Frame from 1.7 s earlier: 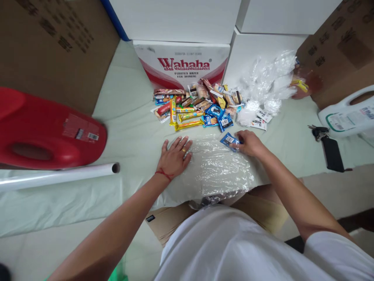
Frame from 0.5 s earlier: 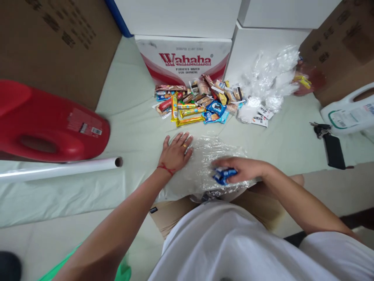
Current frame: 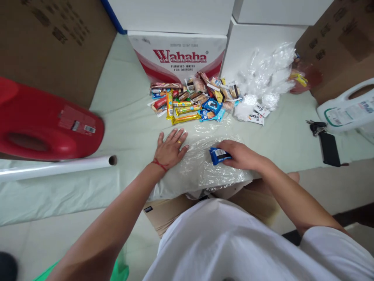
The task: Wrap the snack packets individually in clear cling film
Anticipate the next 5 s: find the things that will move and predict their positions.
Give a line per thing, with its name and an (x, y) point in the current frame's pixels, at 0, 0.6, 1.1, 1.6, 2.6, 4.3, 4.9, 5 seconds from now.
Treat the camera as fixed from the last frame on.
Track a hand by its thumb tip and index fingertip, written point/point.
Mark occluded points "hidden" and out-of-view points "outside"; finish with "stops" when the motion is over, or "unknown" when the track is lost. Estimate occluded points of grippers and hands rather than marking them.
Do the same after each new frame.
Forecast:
pair of blue snack packets: (220, 155) (212, 153) (212, 153) (212, 153) (220, 150) (211, 152) (221, 156) (223, 157)
clear cling film sheet: (213, 160) (213, 160) (217, 152) (216, 145) (208, 138) (211, 149) (229, 146) (234, 146)
left hand: (187, 146)/(189, 133) (189, 190)/(189, 176) (186, 188)/(192, 187) (182, 151)/(182, 154) (219, 158)/(223, 150) unknown
right hand: (224, 161)/(216, 153) (231, 164)/(224, 149) (244, 180)/(237, 179) (237, 140)/(237, 145) (206, 128)/(203, 122) (216, 168)/(215, 165) (219, 168)/(215, 166) (226, 168)/(222, 170)

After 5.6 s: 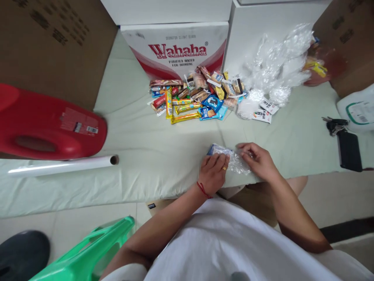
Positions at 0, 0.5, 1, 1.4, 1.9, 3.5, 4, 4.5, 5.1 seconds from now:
pair of blue snack packets: (217, 153) (216, 152) (214, 150) (219, 155) (217, 154) (335, 102) (328, 82) (322, 66) (322, 66)
clear cling film sheet: (228, 159) (219, 152) (215, 147) (219, 154) (217, 152) (334, 102) (327, 82) (322, 66) (322, 66)
left hand: (222, 166)/(230, 156) (224, 168)/(232, 161) (206, 147)/(203, 142) (214, 154)/(219, 151) (215, 163)/(218, 148) (175, 165)/(174, 162) unknown
right hand: (239, 154)/(241, 154) (226, 148)/(228, 153) (210, 168)/(204, 158) (231, 165)/(222, 153) (220, 164)/(215, 150) (336, 102)/(341, 103) unknown

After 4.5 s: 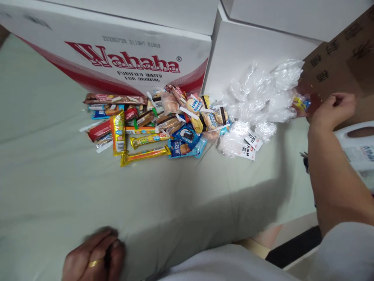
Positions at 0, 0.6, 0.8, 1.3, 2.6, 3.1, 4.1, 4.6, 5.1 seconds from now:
clear cling film sheet: (265, 131) (269, 130) (248, 162) (202, 192) (217, 213) (211, 224) (211, 243) (210, 232) (209, 234)
left hand: (120, 239)/(120, 239) (118, 245)/(123, 240) (162, 221)/(165, 220) (204, 198)/(199, 195) (208, 216)/(201, 213) (208, 217)/(202, 223) (203, 222)/(198, 222) (196, 219)/(189, 222) (194, 227)/(185, 221)
right hand: (331, 98)/(327, 97) (268, 144)/(271, 145) (248, 179)/(251, 179) (204, 200)/(205, 187) (234, 209)/(231, 204) (229, 208)/(228, 200) (227, 234)/(222, 229) (247, 226)/(240, 207) (240, 202)/(238, 191)

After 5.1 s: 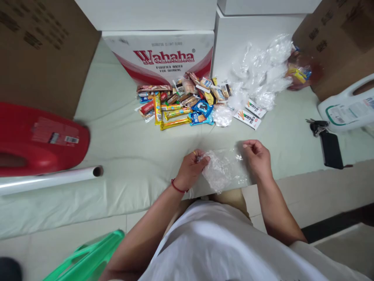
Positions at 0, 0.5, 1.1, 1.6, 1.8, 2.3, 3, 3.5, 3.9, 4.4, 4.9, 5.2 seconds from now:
clear cling film sheet: (223, 169) (226, 171) (229, 172) (239, 169) (236, 172) (231, 169) (211, 170) (210, 161) (210, 162) (218, 176) (201, 153) (207, 159)
left hand: (211, 158)/(205, 160) (210, 156)/(208, 156) (216, 161)/(212, 170) (202, 160)/(197, 163) (213, 162)/(210, 159) (209, 161)/(206, 161) (177, 157)/(173, 157) (236, 180)/(239, 177) (223, 156)/(221, 158) (191, 163)/(183, 161) (163, 158)/(161, 143) (195, 173)/(209, 165)
right hand: (245, 145)/(244, 144) (233, 161)/(231, 164) (241, 161)/(239, 167) (249, 159)/(247, 165) (247, 161)/(245, 167) (251, 161)/(249, 166) (240, 155)/(240, 157) (240, 151)/(239, 153) (250, 162)/(245, 161) (255, 169)/(256, 164) (235, 136)/(238, 132) (226, 161)/(217, 155)

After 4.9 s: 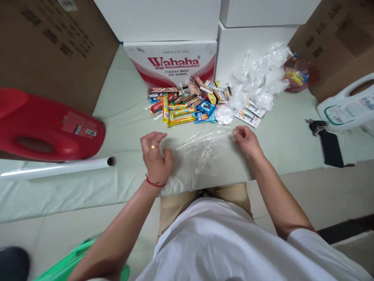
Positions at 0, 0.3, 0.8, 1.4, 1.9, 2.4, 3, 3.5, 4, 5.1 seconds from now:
clear cling film sheet: (203, 148) (206, 152) (204, 150) (203, 158) (215, 160) (210, 163) (199, 161) (194, 161) stops
blue cookie packet: (206, 108) (206, 108) (206, 108) (206, 108) (206, 108) (206, 108) (206, 108) (206, 108) (205, 107) (196, 152)
left hand: (168, 149)/(167, 135) (197, 164)/(210, 157) (178, 161)/(183, 165) (176, 153)/(181, 156) (196, 144)/(201, 137) (194, 155)/(198, 145) (181, 146)/(182, 135) stops
right hand: (235, 132)/(237, 128) (226, 155)/(217, 148) (240, 152)/(238, 155) (238, 163)/(234, 160) (200, 196)/(200, 200) (222, 176)/(221, 160) (217, 143)/(215, 133) (226, 123)/(224, 119) (205, 114)/(211, 106) (202, 109)/(206, 101)

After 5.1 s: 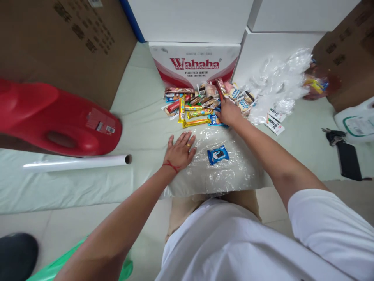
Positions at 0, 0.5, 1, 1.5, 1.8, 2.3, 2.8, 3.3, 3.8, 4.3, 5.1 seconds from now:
clear cling film sheet: (221, 165) (221, 165) (221, 165) (221, 165) (221, 165) (224, 161) (236, 164) (235, 159) (232, 162) (225, 163) (221, 165)
blue cookie packet: (218, 155) (218, 155) (218, 155) (215, 156) (212, 158) (222, 159) (222, 159) (225, 158) (216, 156) stops
dark blue snack packet: (218, 112) (226, 119) (215, 152) (220, 152) (215, 155) (222, 155) (222, 155) (225, 155) (221, 169) (218, 171) (218, 171)
left hand: (194, 148)/(196, 136) (197, 150)/(196, 136) (197, 149)/(196, 136) (200, 154)/(195, 135) (201, 154)/(196, 135) (197, 177)/(204, 166) (216, 162)/(223, 157) (222, 158)/(227, 142) (202, 171)/(206, 174) (202, 173)/(201, 168) (204, 182)/(197, 179)
right hand: (217, 112)/(221, 104) (228, 125)/(225, 114) (218, 160)/(212, 148) (219, 159)/(218, 149) (215, 162)/(212, 149) (249, 175)/(246, 166) (258, 167)/(249, 165) (244, 179)/(242, 167) (251, 183)/(243, 177) (228, 172)/(225, 163) (200, 137)/(199, 138)

